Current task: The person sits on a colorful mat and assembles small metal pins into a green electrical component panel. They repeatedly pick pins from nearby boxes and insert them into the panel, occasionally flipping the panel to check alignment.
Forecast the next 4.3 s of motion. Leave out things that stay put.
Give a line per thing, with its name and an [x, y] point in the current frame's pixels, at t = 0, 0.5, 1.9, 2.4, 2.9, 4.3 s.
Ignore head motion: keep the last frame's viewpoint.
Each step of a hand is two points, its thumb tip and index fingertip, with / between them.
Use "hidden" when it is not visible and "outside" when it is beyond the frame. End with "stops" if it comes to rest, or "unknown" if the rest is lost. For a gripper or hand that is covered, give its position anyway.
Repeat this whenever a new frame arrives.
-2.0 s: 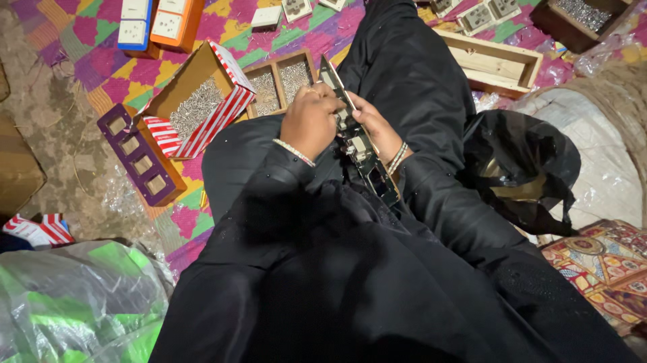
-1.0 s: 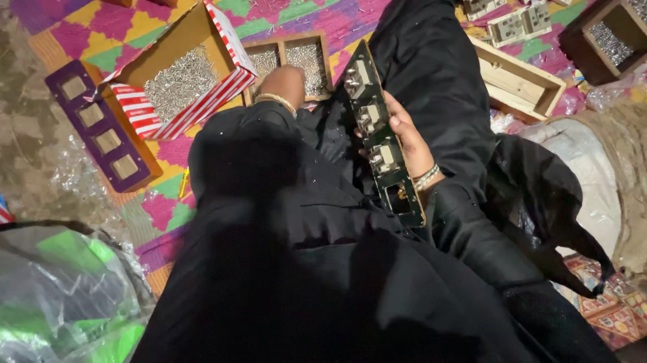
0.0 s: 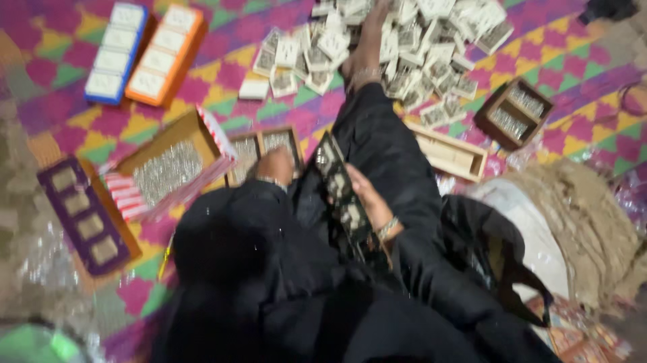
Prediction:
green switchboard panel: [351, 202] [339, 196] stops
left hand: [293, 162]/[285, 156] [308, 179]/[306, 179] [316, 180]/[315, 183] [315, 181]/[313, 181] [314, 181]/[313, 183] [314, 184]/[313, 177]
right hand: [354, 180]/[341, 160] [349, 180]/[331, 160] [351, 178]/[322, 178] [354, 176]/[326, 175] stops

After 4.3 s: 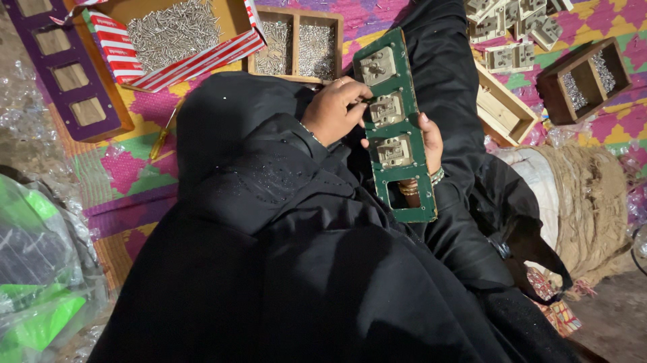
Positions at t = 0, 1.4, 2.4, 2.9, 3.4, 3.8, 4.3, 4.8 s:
green switchboard panel: [393, 127] [400, 126] [409, 126] [406, 127] [409, 135] [406, 128] stops
left hand: [364, 103]/[368, 95] [348, 150]/[351, 136] [350, 156]/[352, 148] [309, 60]/[309, 58] [322, 62]/[321, 64] [341, 63]/[337, 62] [376, 98]/[375, 97] [376, 102]/[375, 100]
right hand: [424, 112]/[384, 100] [430, 114]/[401, 89] [442, 117]/[417, 87] [436, 119]/[418, 81] [437, 121]/[418, 84] [437, 117]/[412, 87] [439, 113]/[397, 99] [437, 116]/[398, 103]

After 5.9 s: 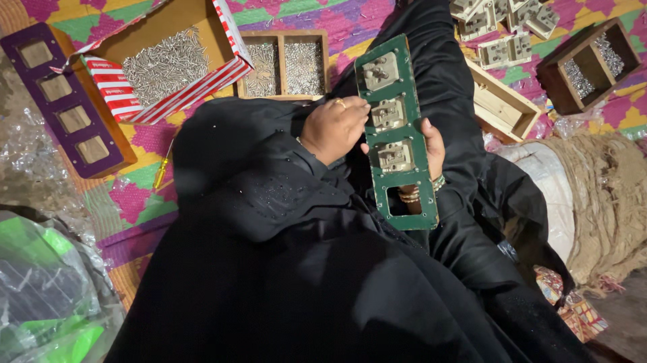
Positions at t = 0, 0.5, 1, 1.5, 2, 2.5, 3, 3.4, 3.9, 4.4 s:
green switchboard panel: [394, 132] [389, 135] [388, 135] [388, 135] [388, 135] [388, 135] [387, 136] [388, 136] [382, 140] [362, 146]
left hand: [364, 118]/[366, 108] [361, 112]/[362, 110] [360, 111]/[358, 101] [353, 108]/[357, 103] [354, 109]/[359, 104] [354, 107]/[359, 102] [354, 108]/[357, 101] [360, 112]/[356, 103] [349, 103]/[349, 98] [356, 114]/[347, 116]
right hand: [427, 119]/[388, 109] [421, 121]/[381, 110] [421, 119]/[379, 106] [420, 120]/[377, 107] [420, 120]/[377, 107] [418, 120]/[376, 107] [417, 120]/[377, 107] [415, 122]/[382, 103] [398, 133]/[382, 96] [350, 153]/[364, 111]

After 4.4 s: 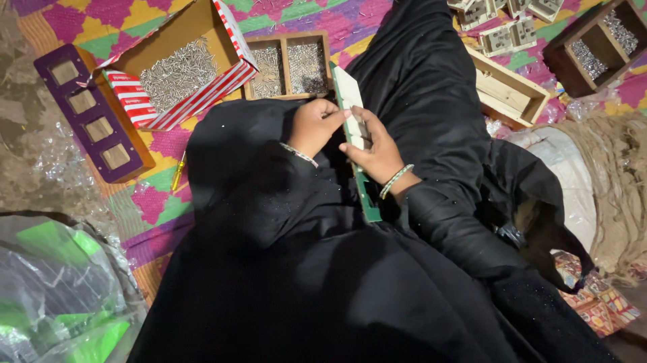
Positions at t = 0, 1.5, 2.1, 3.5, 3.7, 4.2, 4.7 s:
green switchboard panel: [355, 141] [342, 122] [374, 106] [358, 110] stops
left hand: [348, 112]/[340, 114] [330, 97]/[327, 100] [309, 80]/[312, 77] [308, 75]/[307, 72] [310, 68]/[308, 70] [349, 100]/[346, 98] [349, 98]/[346, 96]
right hand: [342, 149]/[354, 108] [340, 153]/[343, 114] [389, 114]/[379, 88] [376, 120]/[362, 94] [375, 119]/[361, 92] [373, 117]/[358, 93] [372, 117]/[356, 95]

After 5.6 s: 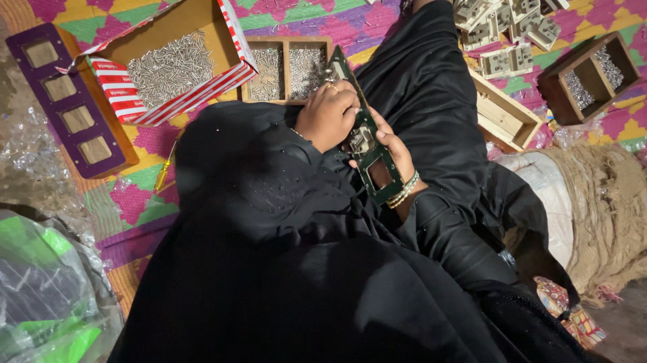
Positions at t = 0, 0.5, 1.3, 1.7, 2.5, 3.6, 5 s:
green switchboard panel: [363, 125] [364, 124] [365, 125] [366, 123] [365, 125] [372, 121] [380, 112]
left hand: [354, 107]/[354, 106] [356, 111]/[352, 108] [357, 113]/[359, 112] [350, 109]/[358, 106] [351, 115]/[361, 116] [311, 84]/[311, 85] [357, 120]/[357, 115]
right hand: [379, 131]/[361, 105] [378, 131]/[361, 106] [379, 130]/[362, 104] [381, 130]/[364, 103] [380, 130]/[364, 104] [393, 131]/[377, 98] [414, 122]/[383, 110]

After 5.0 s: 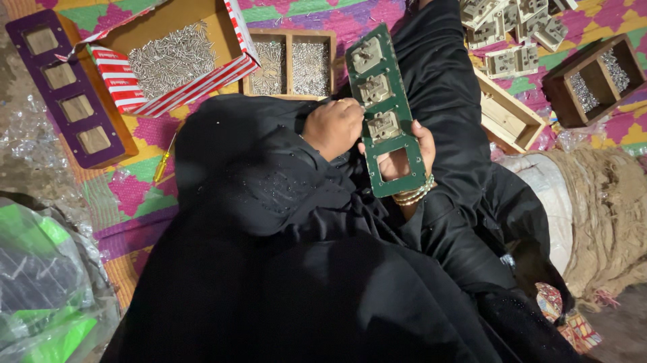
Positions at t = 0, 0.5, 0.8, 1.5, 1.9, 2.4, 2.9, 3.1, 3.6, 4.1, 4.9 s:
green switchboard panel: [383, 110] [388, 106] [384, 106] [383, 106] [384, 106] [383, 106] [383, 104] [382, 103] [383, 104] [364, 109] [351, 105]
left hand: [359, 118]/[360, 113] [362, 118]/[365, 108] [361, 108]/[360, 105] [362, 107]/[356, 103] [356, 104]/[355, 98] [354, 105]/[355, 97] [353, 106]/[355, 98] [356, 107]/[355, 98] [356, 106]/[353, 100] [347, 101]/[347, 106] [342, 114]/[336, 115]
right hand: [417, 122]/[386, 109] [422, 122]/[387, 110] [417, 122]/[380, 105] [418, 121]/[379, 104] [416, 123]/[379, 105] [415, 122]/[379, 104] [415, 121]/[379, 104] [416, 121]/[380, 104] [415, 120]/[379, 102] [363, 136]/[368, 97] [340, 152]/[358, 102]

